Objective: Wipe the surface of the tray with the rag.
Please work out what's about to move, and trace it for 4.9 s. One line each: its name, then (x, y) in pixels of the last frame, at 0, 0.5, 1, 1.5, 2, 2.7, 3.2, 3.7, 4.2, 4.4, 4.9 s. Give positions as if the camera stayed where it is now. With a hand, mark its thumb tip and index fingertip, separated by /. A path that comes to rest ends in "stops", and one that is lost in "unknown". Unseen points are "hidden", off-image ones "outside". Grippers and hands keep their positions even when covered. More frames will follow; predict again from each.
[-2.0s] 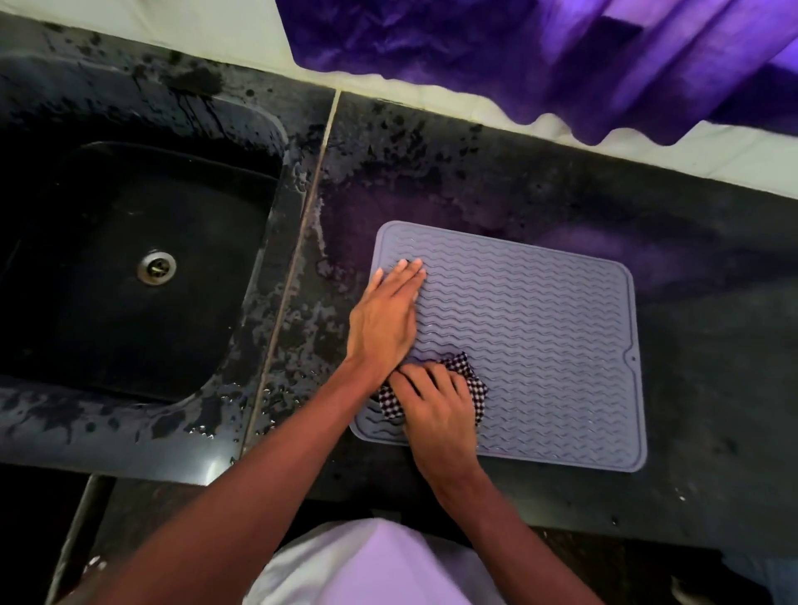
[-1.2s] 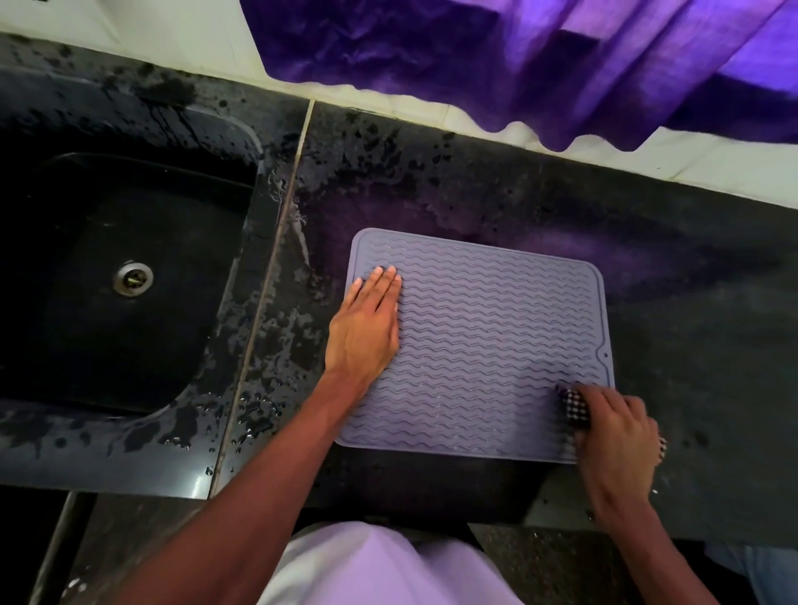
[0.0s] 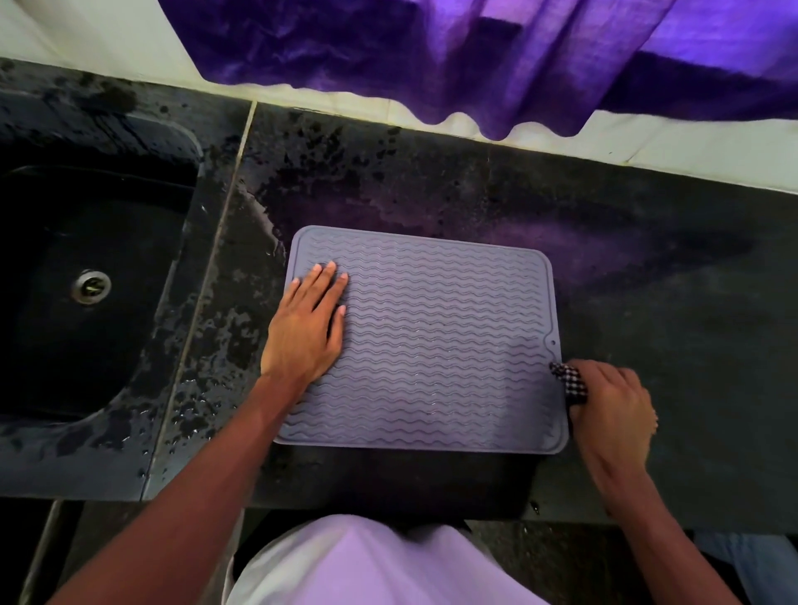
black and white checkered rag: (579, 385) (542, 390) (526, 337) (328, 235) (349, 239) (460, 241) (384, 249) (506, 260) (408, 250) (442, 257) (556, 260)
left hand: (338, 304)/(338, 273) (338, 305)/(338, 272) (333, 321)/(325, 293) (321, 277)/(312, 253) (321, 269)/(311, 250) (351, 274)/(326, 239) (341, 272)/(323, 237) stops
right hand: (583, 399)/(573, 370) (546, 406)/(528, 382) (527, 341)/(510, 313) (333, 248)/(309, 225) (358, 246)/(339, 225) (462, 253)/(448, 227) (397, 262)/(379, 234) (519, 282)/(502, 257) (425, 259)/(404, 238) (459, 265)/(440, 240) (566, 257)/(560, 253)

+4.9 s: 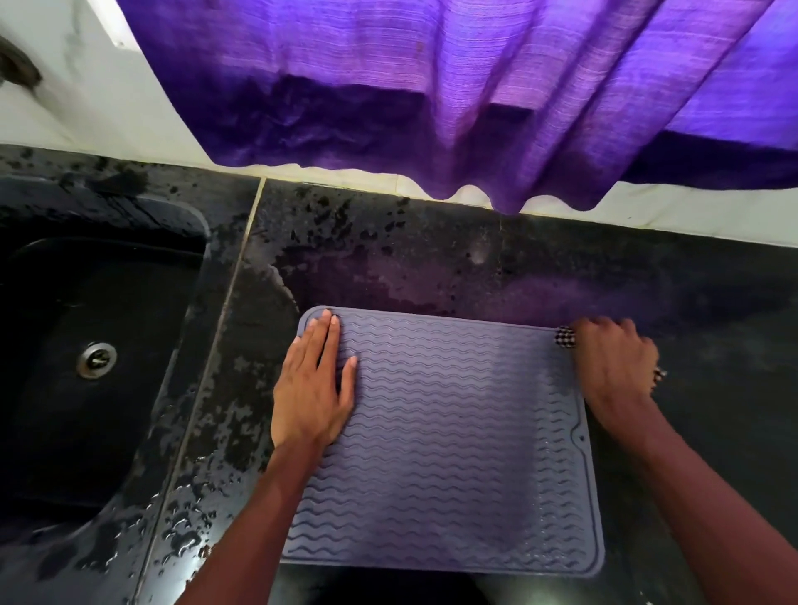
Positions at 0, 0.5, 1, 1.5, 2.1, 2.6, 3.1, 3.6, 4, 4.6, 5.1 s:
black and white checkered rag: (580, 343) (323, 329) (425, 339) (539, 341) (471, 342) (580, 350) (556, 340) (607, 358) (578, 360) (645, 393) (586, 369)
left hand: (350, 356)/(329, 319) (308, 363)/(278, 313) (309, 356)/(288, 315) (319, 357)/(304, 316) (340, 354)/(327, 327) (338, 354)/(326, 325) (337, 358)/(327, 328) (410, 352)/(402, 319) (532, 375)/(533, 340) (535, 378)/(540, 338) (546, 365)/(562, 334)
right hand: (591, 341)/(584, 334) (327, 329)/(311, 311) (444, 349)/(419, 323) (543, 346)/(530, 334) (485, 359)/(468, 328) (594, 366)/(583, 344) (568, 355)/(555, 332) (597, 347)/(584, 333) (590, 368)/(570, 344) (670, 418)/(640, 372) (603, 373)/(582, 358)

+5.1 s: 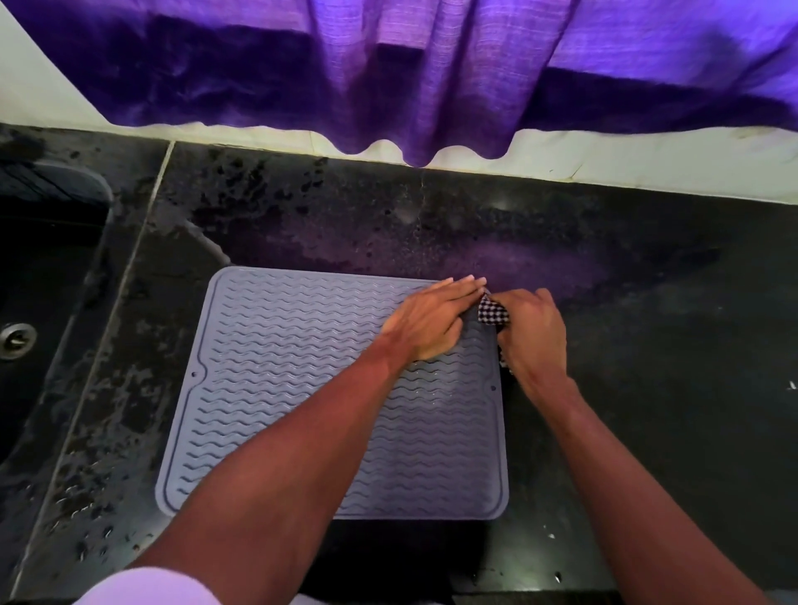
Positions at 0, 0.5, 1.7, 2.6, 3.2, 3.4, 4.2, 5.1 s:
black and white checkered rag: (496, 317) (490, 406) (518, 489) (509, 510) (500, 485) (493, 510) (236, 506) (440, 501)
left hand: (455, 314)/(479, 286) (458, 314)/(481, 285) (479, 322)/(482, 280) (479, 321)/(482, 279) (479, 323)/(480, 282) (479, 323)/(481, 282) (205, 421)/(220, 375) (205, 420)/(216, 371)
right hand: (512, 319)/(493, 306) (512, 419)/(483, 390) (533, 499)/(495, 473) (524, 564)/(483, 513) (524, 532)/(489, 479) (517, 560)/(475, 515) (191, 547)/(179, 517) (446, 535)/(421, 490)

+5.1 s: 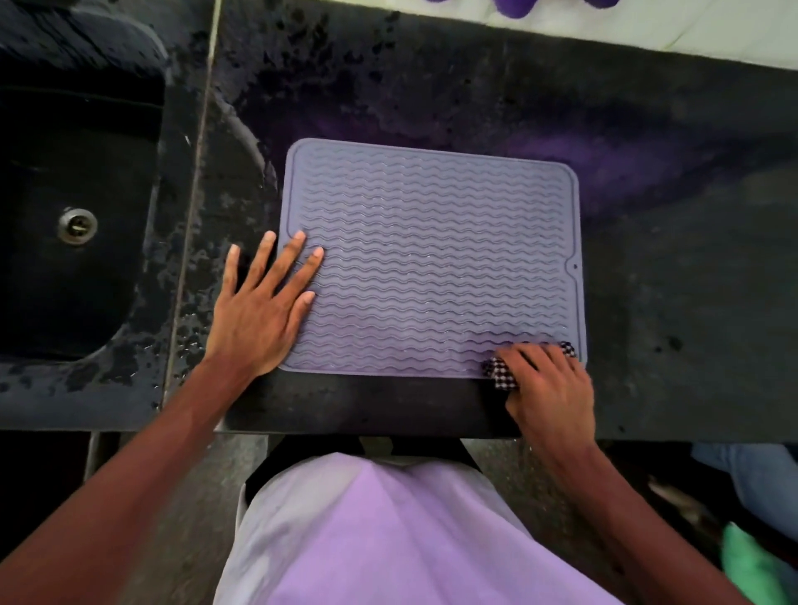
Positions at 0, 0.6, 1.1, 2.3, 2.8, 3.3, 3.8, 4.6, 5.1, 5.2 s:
black and white checkered rag: (524, 365) (435, 359) (480, 364) (526, 350) (535, 352) (530, 345) (408, 339) (398, 308) (351, 335) (360, 333)
left hand: (305, 290)/(309, 245) (335, 271)/(333, 231) (334, 272)/(333, 231) (361, 262)/(352, 212) (369, 244)/(372, 195) (383, 232)/(386, 178) (386, 234)/(398, 184) stops
right hand: (528, 393)/(505, 357) (419, 378)/(395, 355) (471, 374)/(447, 348) (540, 361)/(511, 321) (524, 368)/(501, 342) (545, 369)/(522, 316) (385, 361)/(368, 333) (425, 333)/(399, 282) (341, 360)/(318, 323) (356, 359)/(332, 324)

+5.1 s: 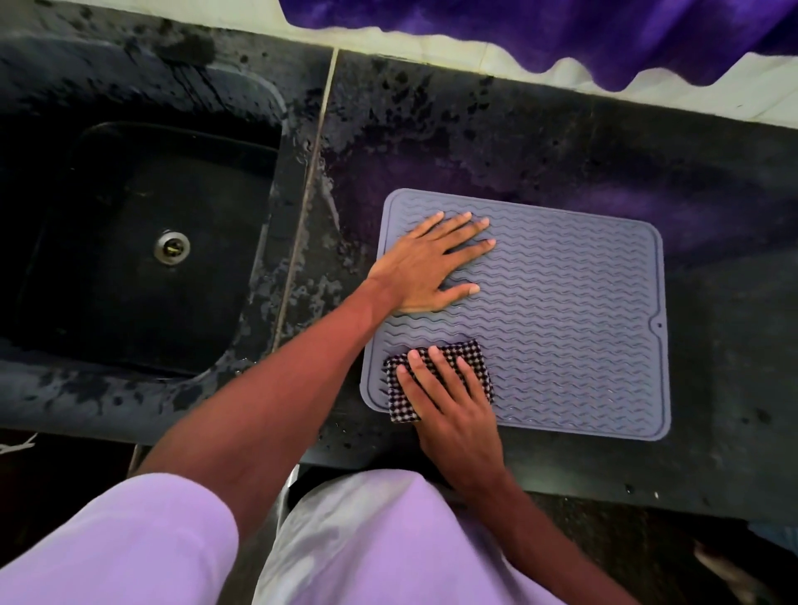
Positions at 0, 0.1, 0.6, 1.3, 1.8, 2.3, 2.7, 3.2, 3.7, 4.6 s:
black and white checkered rag: (436, 379) (446, 378) (543, 370) (552, 366) (430, 351) (551, 373) (480, 339) (461, 348) (620, 365) (520, 347)
left hand: (475, 283)/(489, 235) (476, 284)/(490, 236) (476, 280)/(488, 236) (474, 274)/(488, 236) (469, 265)/(487, 235) (470, 267)/(488, 235) (465, 263)/(488, 233) (467, 263)/(489, 234) (468, 263)/(489, 235) (460, 261)/(487, 234)
right hand: (425, 403)/(406, 365) (439, 403)/(419, 367) (545, 402)/(523, 350) (562, 392)/(541, 350) (434, 367)/(410, 340) (572, 406)/(541, 360) (508, 365)/(484, 321) (480, 376)/(458, 338) (643, 384)/(629, 339) (541, 379)/(515, 343)

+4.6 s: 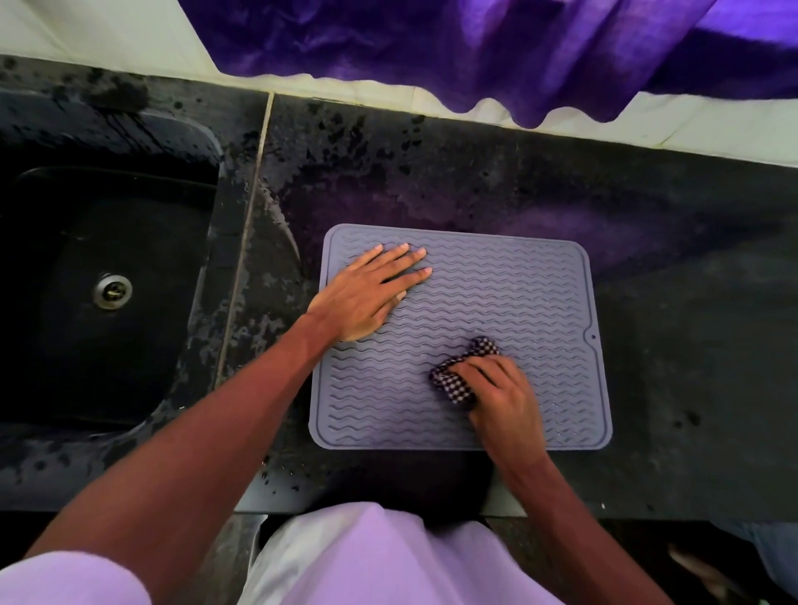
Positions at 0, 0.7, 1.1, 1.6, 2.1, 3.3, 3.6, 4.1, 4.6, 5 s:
black and white checkered rag: (463, 372) (619, 380) (425, 358) (574, 354) (498, 349) (622, 341) (591, 367) (614, 452) (571, 392) (555, 375)
right hand: (483, 402)/(458, 367) (644, 402)/(620, 363) (433, 381)/(407, 352) (597, 384)/(580, 339) (516, 381)/(496, 339) (642, 365)/(622, 329) (616, 399)/(594, 351) (631, 470)/(598, 442) (589, 415)/(568, 377) (579, 402)/(555, 363)

